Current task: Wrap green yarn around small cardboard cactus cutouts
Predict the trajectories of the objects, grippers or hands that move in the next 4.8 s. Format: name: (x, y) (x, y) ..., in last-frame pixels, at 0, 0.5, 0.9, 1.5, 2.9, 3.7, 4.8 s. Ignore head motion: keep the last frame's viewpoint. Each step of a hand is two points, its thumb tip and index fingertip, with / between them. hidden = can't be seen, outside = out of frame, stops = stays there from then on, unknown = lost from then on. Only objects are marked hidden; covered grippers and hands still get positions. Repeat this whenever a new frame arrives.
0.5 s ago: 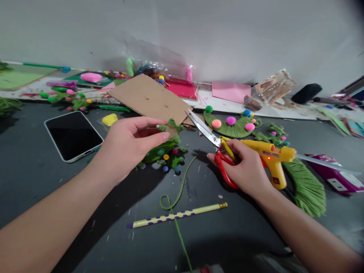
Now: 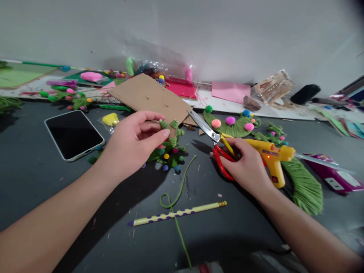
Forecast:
small cardboard cutout wrapped in green yarn: (172, 131) (166, 125) (164, 124) (155, 157) (184, 177) (167, 156) (169, 153)
scissors with red and yellow handles: (217, 138) (211, 142) (206, 146) stops
yellow hot glue gun: (271, 154) (271, 154) (271, 154) (271, 154) (270, 153) (245, 138) (222, 173)
left hand: (173, 132)/(166, 122) (165, 126)/(160, 119) (167, 126)/(161, 118) (161, 158)/(149, 155) (193, 182)/(175, 165) (174, 154)/(163, 145) (173, 154)/(167, 148)
right hand: (217, 156)/(220, 146) (216, 156)/(218, 149) (219, 158)/(218, 149) (219, 168)/(212, 182) (268, 160)/(285, 160) (224, 144)/(218, 151) (200, 180)/(204, 189)

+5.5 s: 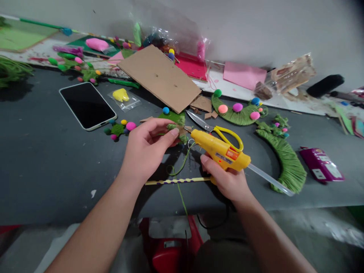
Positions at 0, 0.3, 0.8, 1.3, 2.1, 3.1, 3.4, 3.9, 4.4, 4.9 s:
left hand: (181, 131)/(177, 126) (181, 130)/(176, 125) (180, 129)/(175, 123) (177, 128)/(173, 121) (178, 131)/(174, 124) (176, 128)/(173, 122) (176, 129)/(173, 122) (175, 128)/(171, 120) stops

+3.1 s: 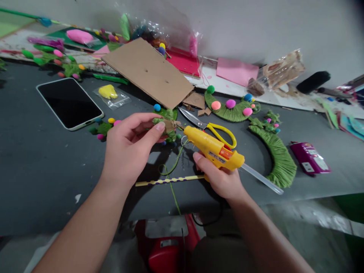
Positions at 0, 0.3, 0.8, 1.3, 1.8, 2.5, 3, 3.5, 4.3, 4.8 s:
small cardboard cutout wrapped in green yarn: (168, 126) (168, 128) (166, 125) (167, 126) (166, 124) (165, 123) (167, 124) (169, 125) (166, 131) (165, 137)
yellow hot glue gun: (215, 149) (215, 149) (215, 149) (215, 149) (214, 149) (265, 135) (263, 139) (263, 142) stops
left hand: (166, 125)/(163, 119) (166, 126)/(163, 119) (165, 125)/(161, 117) (165, 126)/(162, 118) (163, 125)/(160, 115) (163, 123)/(158, 116) (164, 123)/(159, 116) (166, 124)/(161, 117) (165, 129)/(160, 123) (164, 135)/(158, 130)
right hand: (194, 154)/(201, 166) (195, 155)/(201, 167) (195, 155)/(202, 167) (195, 154)/(202, 166) (195, 154)/(201, 166) (244, 139)/(246, 143) (246, 143)/(248, 150) (256, 168)/(259, 175) (187, 144)/(186, 148) (190, 137)/(192, 134)

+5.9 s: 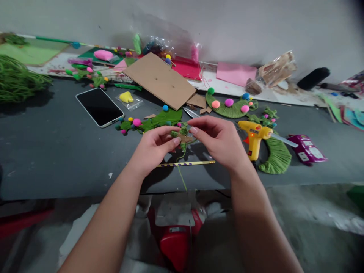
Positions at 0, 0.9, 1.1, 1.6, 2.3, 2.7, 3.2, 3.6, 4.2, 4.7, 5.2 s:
small cardboard cutout wrapped in green yarn: (183, 137) (171, 126) (172, 126) (180, 136) (186, 144) (176, 131) (175, 131) (186, 147) (190, 151) (182, 137) (174, 130)
green yarn strand: (179, 162) (175, 163) (174, 163) (177, 161) (177, 166) (175, 168) (174, 168) (178, 170) (180, 177) (187, 168) (191, 158)
yellow and purple pencil: (185, 164) (185, 164) (185, 164) (185, 164) (185, 164) (185, 164) (185, 164) (185, 164) (185, 164) (185, 164) (189, 156)
left hand: (184, 140)/(183, 132) (172, 128)/(168, 119) (173, 129)/(168, 121) (182, 138)/(177, 130) (190, 145)/(189, 139) (181, 134)/(177, 128) (178, 132)/(175, 127) (187, 149)/(185, 141) (187, 153)/(187, 144) (185, 139)/(181, 131) (177, 131)/(174, 124)
right hand: (192, 130)/(187, 126) (189, 136)/(177, 135) (189, 137)/(177, 137) (193, 136)/(189, 137) (189, 132)/(193, 142) (184, 141)/(180, 144) (192, 142)/(182, 142) (189, 144)/(187, 146) (196, 132)/(201, 142) (181, 123)/(186, 130) (179, 107)/(190, 118)

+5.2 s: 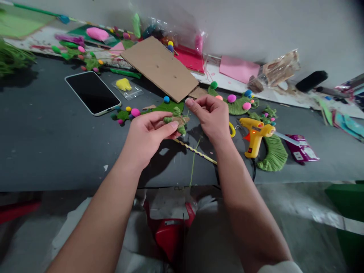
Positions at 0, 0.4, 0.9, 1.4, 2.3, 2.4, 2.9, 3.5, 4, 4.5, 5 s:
small cardboard cutout wrapped in green yarn: (177, 122) (166, 117) (171, 121) (177, 132) (168, 118) (168, 118) (180, 129) (178, 132) (171, 120) (173, 119) (184, 140)
green yarn strand: (195, 152) (196, 150) (196, 152) (196, 153) (194, 163) (194, 163) (195, 156) (195, 164) (193, 165) (194, 162) (196, 163)
yellow and purple pencil: (193, 150) (197, 149) (200, 151) (200, 151) (195, 153) (194, 161) stops
left hand: (181, 123)/(177, 115) (170, 119)/(165, 111) (173, 123)/(171, 115) (184, 134)/(177, 127) (172, 121)/(165, 115) (171, 120)/(165, 114) (182, 131)/(177, 125) (182, 133)/(179, 129) (176, 121)/(168, 117) (174, 122)/(170, 116) (191, 141)/(186, 136)
right hand: (184, 97)/(193, 110) (179, 103)/(181, 108) (181, 121)/(183, 124) (181, 118)/(186, 126) (186, 130)/(176, 133) (187, 130)/(176, 133) (186, 125)/(181, 125) (185, 129)/(182, 134) (185, 128)/(175, 130) (187, 127)/(182, 127) (192, 133)/(192, 138)

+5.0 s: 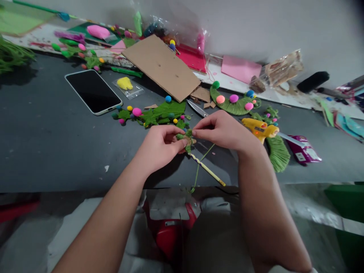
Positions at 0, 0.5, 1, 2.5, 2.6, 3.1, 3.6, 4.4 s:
small cardboard cutout wrapped in green yarn: (187, 140) (183, 135) (176, 122) (184, 130) (186, 133) (182, 134) (174, 120) (189, 138)
green yarn strand: (199, 164) (200, 167) (199, 173) (202, 171) (201, 171) (202, 171) (202, 174) (204, 167)
yellow and purple pencil: (202, 165) (202, 165) (191, 172) hidden hidden hidden hidden hidden
left hand: (194, 141)/(188, 136) (189, 136)/(184, 132) (180, 124)/(174, 118) (186, 130)/(182, 123) (188, 133)/(185, 127) (185, 134)/(185, 131) (179, 121)/(173, 115) (192, 139)/(188, 131)
right hand: (195, 134)/(194, 139) (190, 133)/(190, 141) (193, 132)/(186, 137) (192, 133)/(185, 135) (192, 130)/(186, 133) (187, 126)/(190, 132) (191, 134)/(183, 137) (188, 128)/(189, 131)

